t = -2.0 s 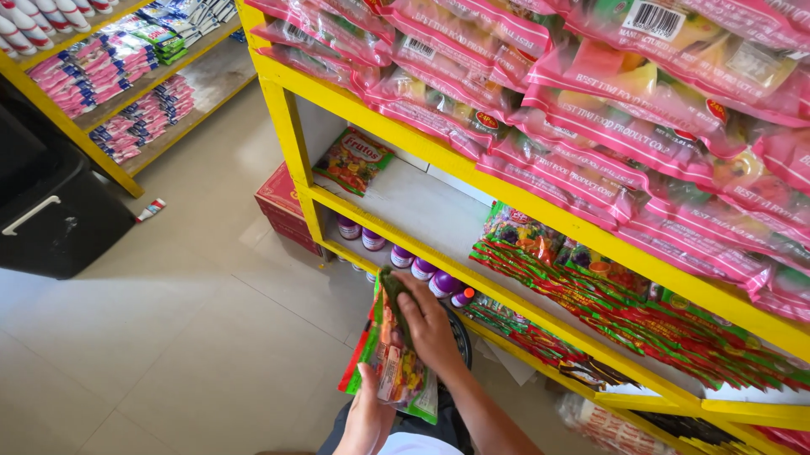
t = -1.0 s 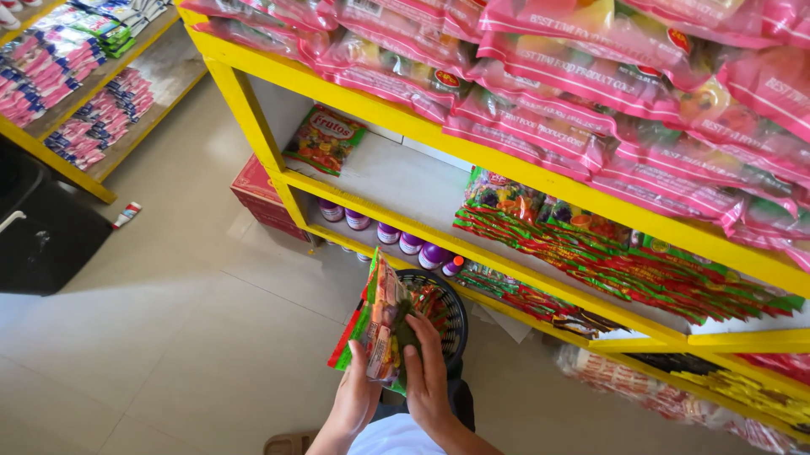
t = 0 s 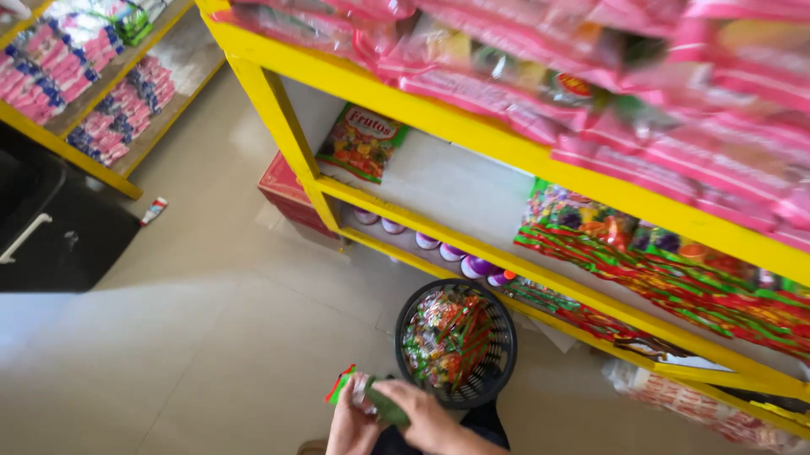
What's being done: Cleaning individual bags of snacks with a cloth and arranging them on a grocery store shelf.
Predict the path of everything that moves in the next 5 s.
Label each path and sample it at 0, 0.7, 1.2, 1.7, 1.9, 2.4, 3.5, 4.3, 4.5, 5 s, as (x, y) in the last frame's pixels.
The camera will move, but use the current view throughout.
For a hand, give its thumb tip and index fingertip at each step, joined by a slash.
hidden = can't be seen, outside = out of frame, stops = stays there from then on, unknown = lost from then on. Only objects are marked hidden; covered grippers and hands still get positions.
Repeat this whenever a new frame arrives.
green cloth: (385, 403) (424, 348) (413, 301) hidden hidden hidden hidden hidden hidden hidden
Frutos candy bag: (357, 392) (377, 391) (378, 382) (401, 337) (401, 301) (387, 288) (403, 332) (400, 288) (397, 282) (387, 244)
left hand: (349, 380)/(370, 377) (361, 387)/(369, 387) (368, 372)/(372, 369) (377, 323)/(373, 317) (371, 315)/(363, 299) (346, 312)/(351, 290) (344, 320)/(324, 307) (362, 301)/(361, 279) (356, 296)/(372, 288) (364, 262)/(374, 254)
right hand: (403, 417)/(374, 380) (419, 346)/(426, 329) (406, 330)/(413, 305) (405, 322)/(405, 314) (404, 301)/(407, 290) (398, 296)/(394, 281) (412, 323)/(411, 322) (429, 289)/(424, 270) (422, 273)/(419, 257) (406, 257)/(407, 246)

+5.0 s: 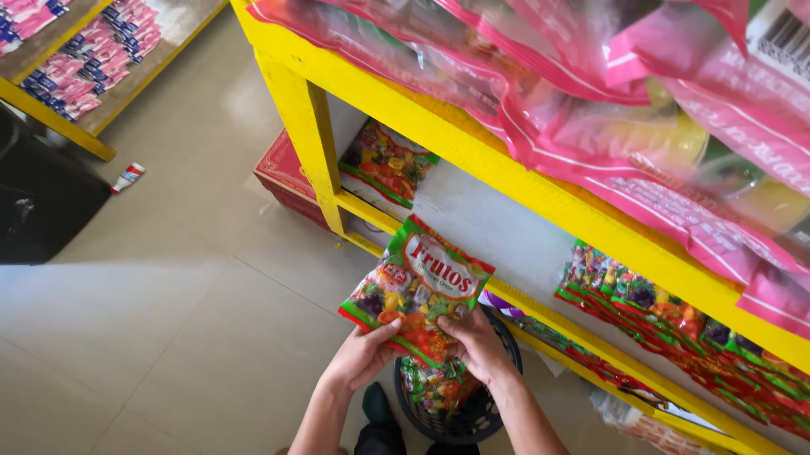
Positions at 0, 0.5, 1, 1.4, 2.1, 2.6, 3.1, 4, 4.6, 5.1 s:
green cloth: hidden (429, 335) (429, 335) (429, 335) (429, 335) (429, 335) (429, 335) (414, 363) (434, 378) outside
Frutos candy bag: (416, 291) (421, 194) (401, 168) (402, 171) (404, 168) (391, 173) stops
Frutos candy bag: hidden hidden hidden hidden hidden hidden hidden (443, 356) (445, 366) (435, 431)
left hand: (395, 323)/(405, 309) (385, 212)/(381, 186) (375, 177)/(371, 153) (375, 189)/(366, 163) (399, 210)/(394, 171) (394, 240)/(395, 200) outside/(422, 443) outside outside (379, 451)/(405, 435)
right hand: (444, 321)/(443, 301) (444, 194)/(449, 184) (425, 156)/(426, 153) (434, 165)/(434, 166) (443, 155)/(439, 171) (473, 189)/(478, 171) (476, 391)/(476, 380) (411, 373)/(416, 364) (448, 371)/(457, 366) outside/(471, 448)

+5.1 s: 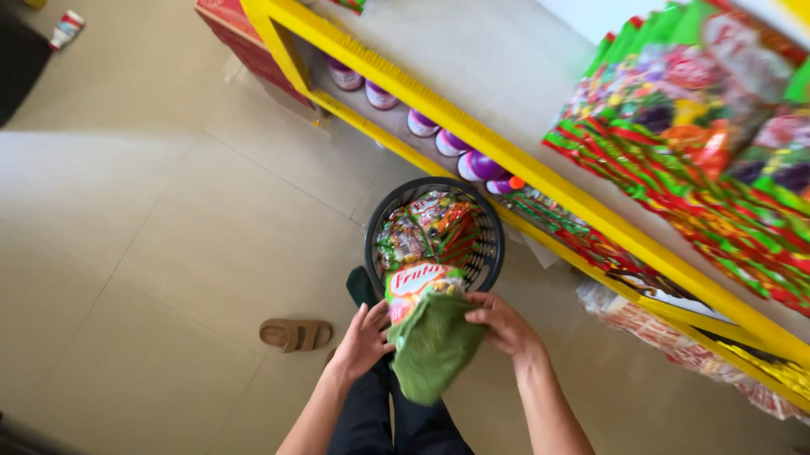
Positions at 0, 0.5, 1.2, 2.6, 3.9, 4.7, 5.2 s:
green cloth: (434, 348) (507, 318) (454, 357) (447, 284) (597, 356) (756, 446) (640, 393)
Frutos candy bag: (421, 293) (406, 288) (412, 310) (430, 273) (451, 330) (530, 331) (500, 329)
left hand: (364, 309)/(392, 302) (369, 272)/(377, 257) (377, 289)/(400, 260) (388, 276)/(431, 254) (445, 300)/(465, 313) (554, 332)/(554, 323) (488, 329)/(484, 327)
right hand: (470, 318)/(456, 307) (542, 274)/(538, 249) (481, 301)/(477, 265) (423, 290)/(429, 268) (515, 332)/(513, 280) (569, 376)/(601, 319) (541, 353)/(545, 331)

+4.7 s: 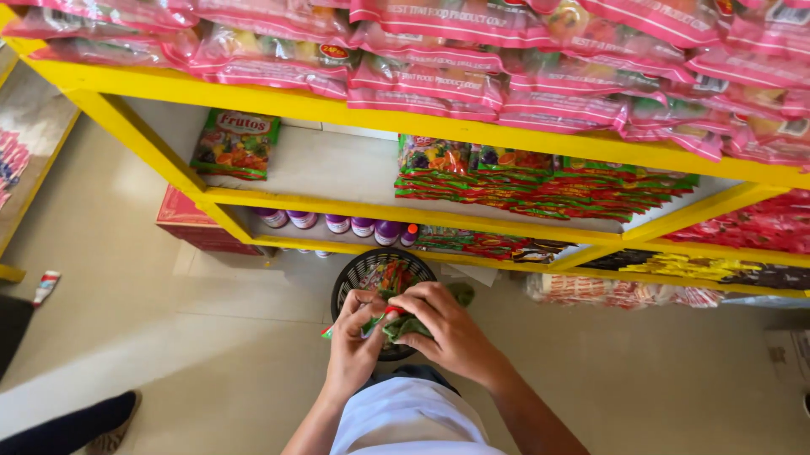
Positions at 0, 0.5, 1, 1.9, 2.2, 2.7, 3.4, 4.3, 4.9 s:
green cloth: (415, 324) (398, 325) (359, 341) (419, 322) (409, 325) (418, 274) (341, 303) (375, 284) (410, 271)
Frutos candy bag: (372, 326) (367, 334) (321, 341) (368, 334) (367, 346) (365, 289) (345, 278) (330, 293) (336, 303)
left hand: (391, 320)/(390, 315) (356, 338)/(358, 338) (330, 344)/(334, 342) (332, 327)/(337, 338) (358, 372)/(382, 319) (318, 282)/(368, 275) (303, 294)/(349, 285) (272, 293)/(325, 279) (284, 295)/(335, 285)
right hand: (401, 339)/(393, 301) (400, 336)/(392, 322) (359, 349)/(348, 331) (409, 331)/(414, 317) (400, 334)/(404, 319) (425, 262)/(426, 249) (332, 314)/(325, 290) (375, 284)/(370, 269) (443, 251)/(438, 241)

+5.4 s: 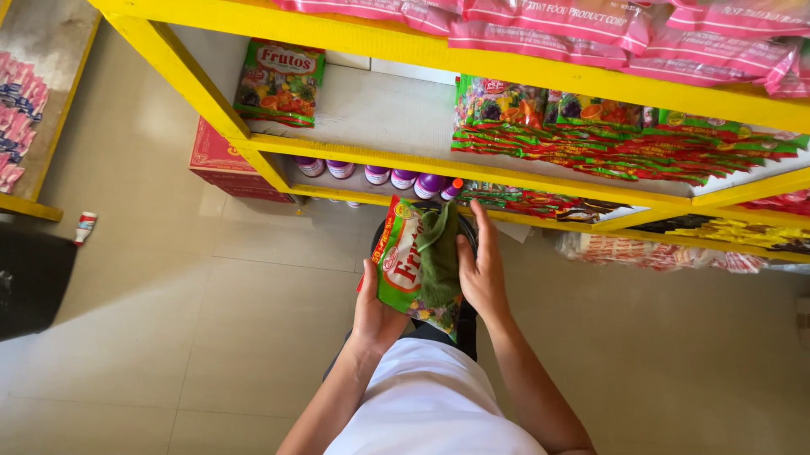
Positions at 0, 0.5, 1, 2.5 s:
green cloth: (439, 255) (392, 280) (390, 283) (374, 300)
Frutos candy bag: (413, 268) (412, 255) (409, 243) (401, 262)
left hand: (361, 255)/(409, 248) (365, 270)/(405, 263) (353, 274)/(399, 262) (331, 279)/(380, 257)
right hand: (459, 239)/(470, 203) (397, 291)/(380, 262) (387, 291)/(384, 255) (367, 305)/(365, 284)

